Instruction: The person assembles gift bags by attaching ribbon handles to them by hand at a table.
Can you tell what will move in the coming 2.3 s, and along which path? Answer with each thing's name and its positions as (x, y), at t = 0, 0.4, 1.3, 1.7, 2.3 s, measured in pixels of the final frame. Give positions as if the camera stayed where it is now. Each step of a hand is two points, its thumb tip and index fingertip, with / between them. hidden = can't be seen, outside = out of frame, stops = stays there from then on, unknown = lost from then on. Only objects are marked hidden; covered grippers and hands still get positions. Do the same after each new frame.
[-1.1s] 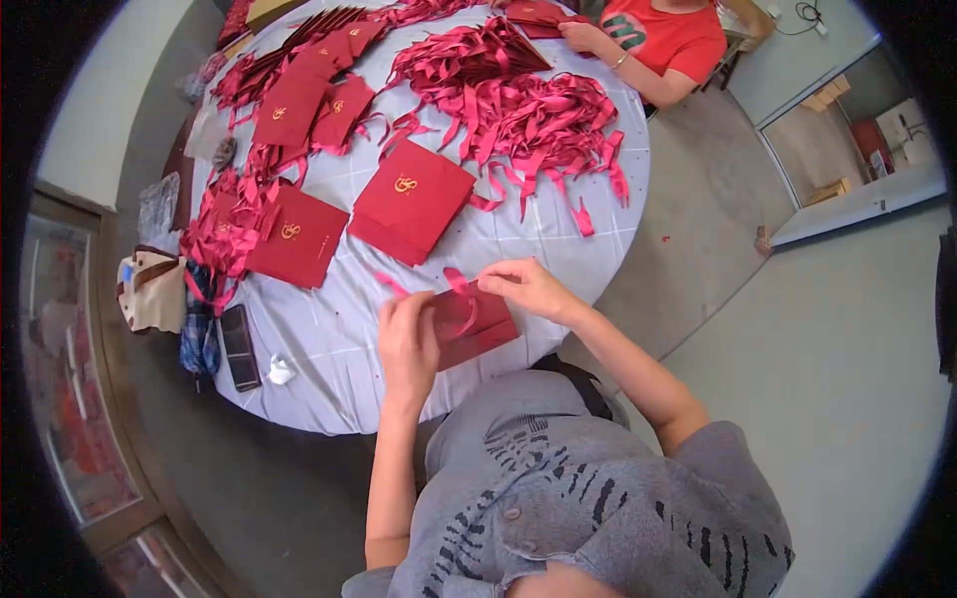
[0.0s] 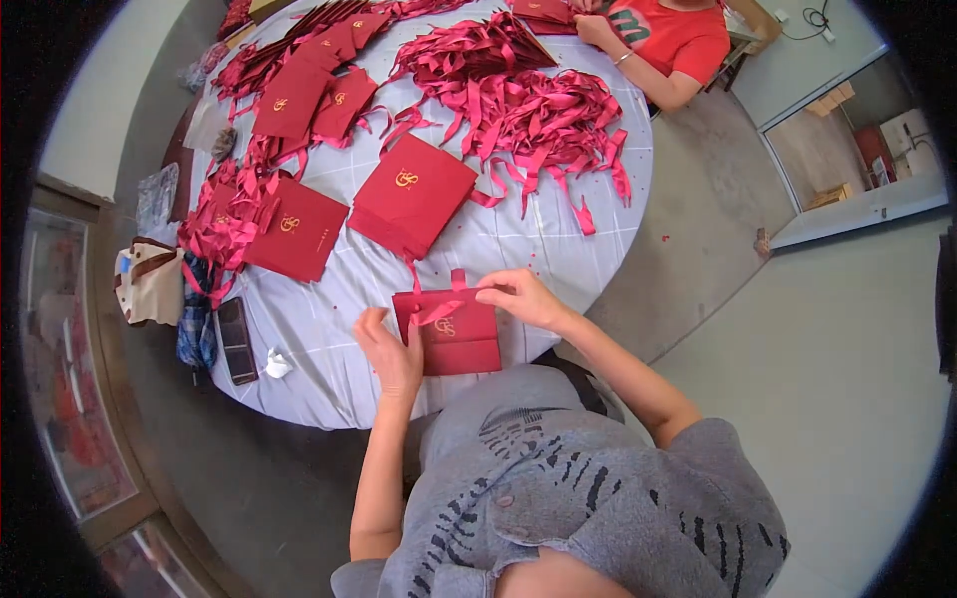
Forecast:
red paper gift bag: (449, 332) (461, 341) (471, 348) stops
pink ribbon handle: (440, 306) (453, 318) (444, 303) (449, 287) (450, 299)
left hand: (406, 323)/(388, 307) (417, 321)/(417, 304) (445, 328)/(449, 328) (449, 325)/(452, 321) (460, 331)/(457, 328)
right hand: (478, 298)/(475, 292) (475, 296)/(470, 295) (442, 311)/(455, 305) (447, 287)/(453, 291) (442, 284)/(453, 298)

